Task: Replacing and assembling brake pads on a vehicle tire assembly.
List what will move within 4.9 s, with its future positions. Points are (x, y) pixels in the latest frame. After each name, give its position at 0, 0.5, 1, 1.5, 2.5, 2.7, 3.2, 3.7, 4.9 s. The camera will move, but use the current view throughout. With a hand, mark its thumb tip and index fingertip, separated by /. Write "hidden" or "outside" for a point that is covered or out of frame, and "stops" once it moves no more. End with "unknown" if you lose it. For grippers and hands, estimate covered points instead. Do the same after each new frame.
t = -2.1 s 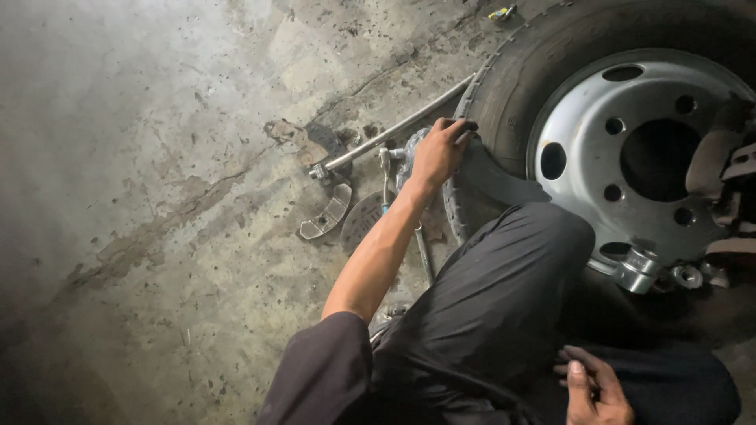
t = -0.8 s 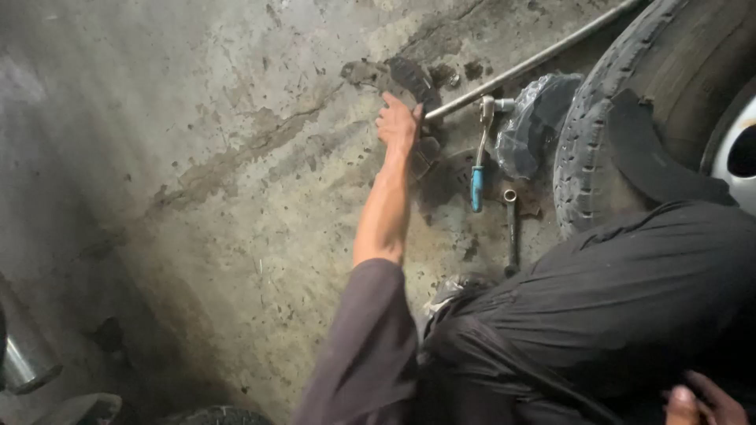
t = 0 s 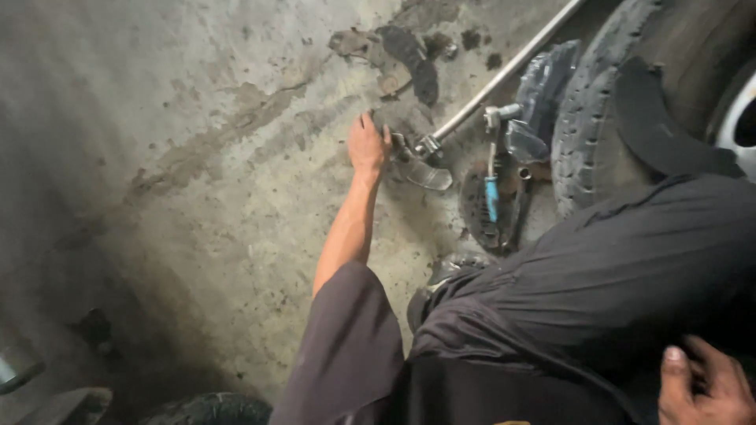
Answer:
solid rusty brown shim: hidden hidden hidden (480, 160) (508, 186) (700, 380) (751, 355) (701, 354) hidden
slotted gray metal shim: (412, 59) (412, 59) (412, 59) (412, 59) (412, 59) (412, 59) (412, 59) (412, 59) (435, 59)
slotted dark metal shim: (475, 210) (475, 210) (475, 210) (475, 210) (475, 210) (475, 210) (475, 210) (491, 184) (369, 159)
blue-handled ratchet: (491, 165) (496, 162) (458, 159) (472, 154) stops
left hand: (386, 125)/(369, 109) (498, 223)/(511, 208) (490, 183)/(497, 162) (462, 167)/(466, 172) (480, 203)/(483, 190) (615, 363)/(623, 334) (472, 174)/(478, 139) (477, 154)/(470, 136) (444, 58)/(437, 60)
right hand: (676, 350)/(695, 350) (664, 339)/(687, 345) (650, 333)/(672, 338) (651, 335)/(666, 333) (677, 363)/(670, 341) (674, 358)/(674, 334) (711, 366)/(694, 339) (664, 365)/(649, 357) unknown

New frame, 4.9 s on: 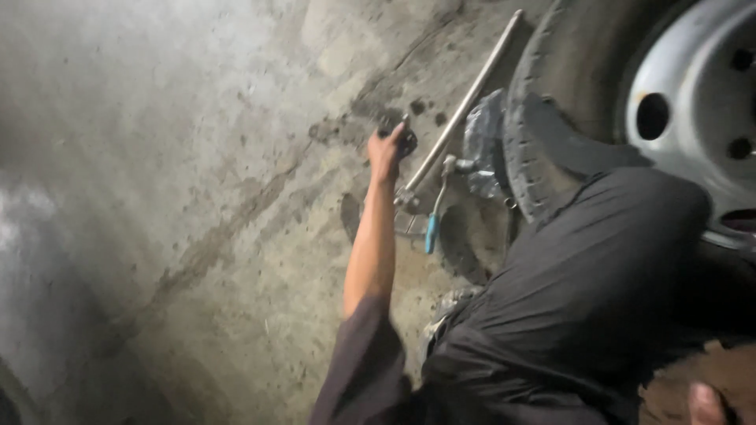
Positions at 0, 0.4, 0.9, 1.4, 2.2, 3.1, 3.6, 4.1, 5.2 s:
solid rusty brown shim: hidden (700, 253) outside outside (685, 317) (676, 373) (706, 362) (717, 322) hidden
slotted gray metal shim: (397, 132) (613, 309) (691, 319) (694, 321) hidden outside outside (737, 374) (733, 370)
left hand: (403, 133)/(397, 134) (591, 315)/(578, 305) (674, 363)/(632, 329) (666, 365)/(679, 307) (676, 358)/(693, 326) (680, 379)/(676, 371) (688, 359)/(697, 356) (709, 366)/(730, 361) (697, 372)/(737, 371)

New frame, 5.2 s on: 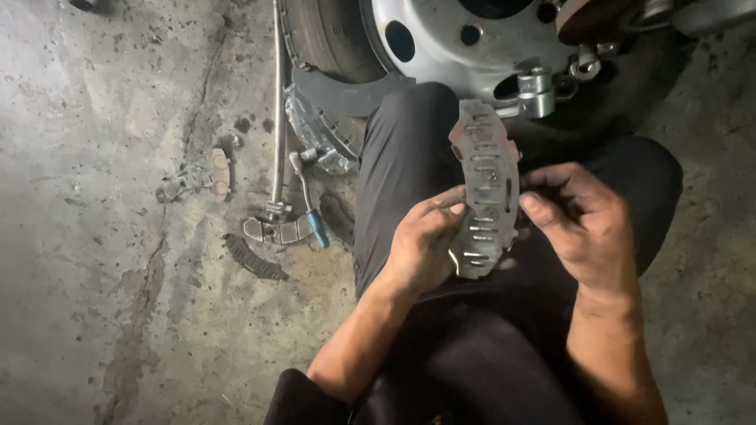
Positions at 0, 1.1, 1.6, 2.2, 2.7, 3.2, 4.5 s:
new dark brake pad: (348, 96) (348, 96) (348, 96) (348, 96) (348, 96) (349, 113) (488, 174)
solid rusty brown shim: hidden hidden hidden hidden hidden (548, 219) (525, 180)
slotted gray metal shim: (488, 189) (500, 182) (495, 185) (496, 192) (551, 311) hidden hidden
left hand: (458, 208)/(495, 186) (485, 225)/(500, 223) (493, 230)/(511, 210) (487, 229)/(508, 211) (509, 302)/(514, 305) (333, 133)/(335, 84) (488, 155)/(483, 136)
right hand: (526, 197)/(526, 190) (513, 210)/(512, 213) (508, 218)/(523, 224) (521, 227)/(524, 222) (575, 287)/(524, 263) (570, 206)/(539, 199) (530, 159)/(529, 157)

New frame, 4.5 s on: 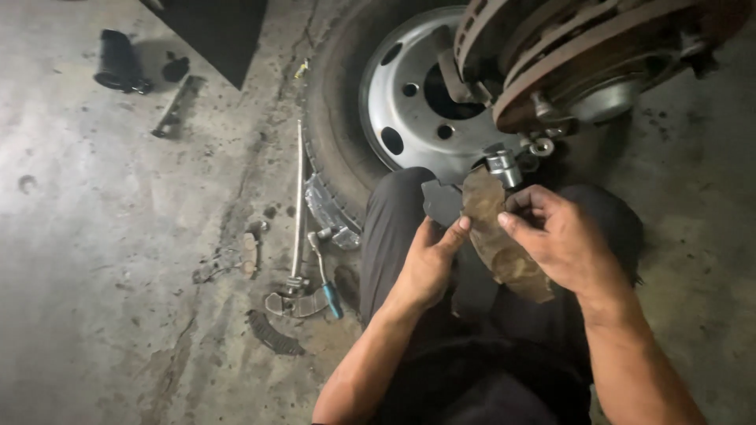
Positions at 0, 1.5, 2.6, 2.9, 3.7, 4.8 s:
new dark brake pad: (455, 230) (476, 248) (479, 264) (474, 265) (460, 251) (463, 235)
solid rusty brown shim: (502, 236) (519, 222) (507, 258) (501, 256) (492, 238) (498, 239)
left hand: (465, 217)/(465, 202) (469, 223)/(476, 217) (497, 240)/(500, 231) (485, 235)/(494, 224) (482, 231)/(486, 214) (488, 233)/(485, 215)
right hand: (502, 219)/(503, 217) (522, 251)/(537, 235) (521, 256)/(531, 236) (529, 259)/(538, 233) (507, 286)/(521, 232) (487, 287)/(514, 234)

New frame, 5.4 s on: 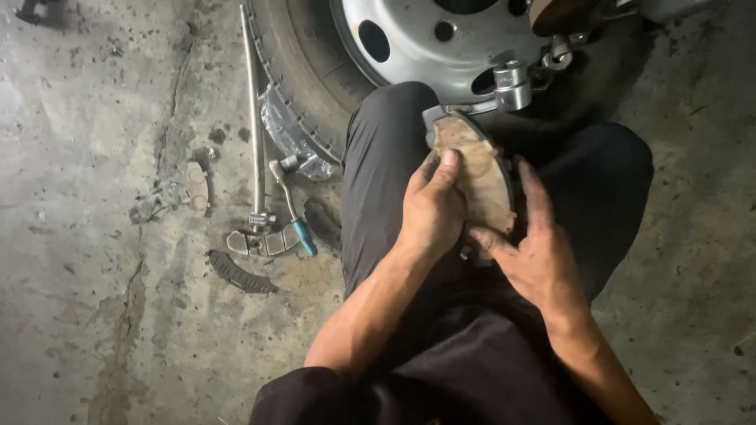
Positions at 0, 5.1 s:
left hand: (448, 151)/(469, 142) outside
right hand: (472, 231)/(522, 161) (503, 178)/(505, 186)

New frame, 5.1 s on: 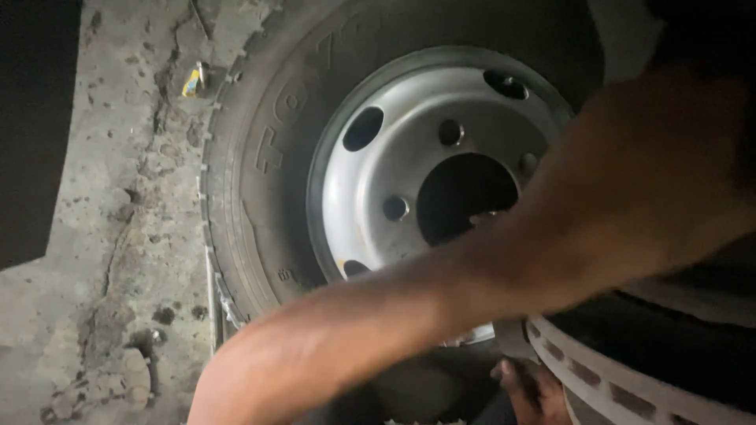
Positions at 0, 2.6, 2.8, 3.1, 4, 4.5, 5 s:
new dark brake pad: hidden outside outside outside outside (742, 276) outside
left hand: (692, 146)/(661, 147) outside/(710, 183) outside/(684, 248) (663, 286)/(609, 272) (630, 395)/(599, 225) (633, 367)/(591, 236) outside/(640, 314)

